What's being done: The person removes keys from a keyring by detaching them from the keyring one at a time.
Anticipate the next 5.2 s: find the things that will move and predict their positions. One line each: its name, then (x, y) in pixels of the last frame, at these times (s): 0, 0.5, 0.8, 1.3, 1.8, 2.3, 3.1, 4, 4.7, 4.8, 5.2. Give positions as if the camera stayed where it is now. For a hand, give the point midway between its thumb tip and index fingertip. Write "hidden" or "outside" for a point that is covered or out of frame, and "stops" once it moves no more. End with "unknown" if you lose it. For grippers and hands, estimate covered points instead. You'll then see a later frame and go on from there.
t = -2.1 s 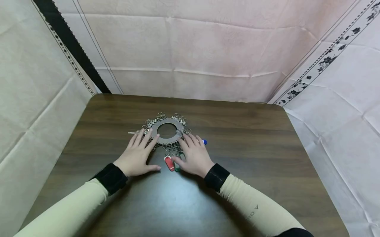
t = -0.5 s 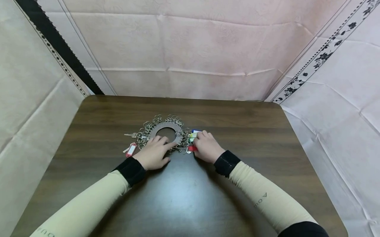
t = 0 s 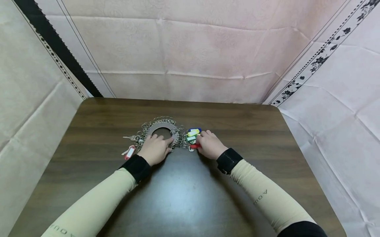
right hand: (197, 147) (188, 147) (188, 149) (188, 147) (184, 143) (183, 144) (183, 144) (181, 144) stops

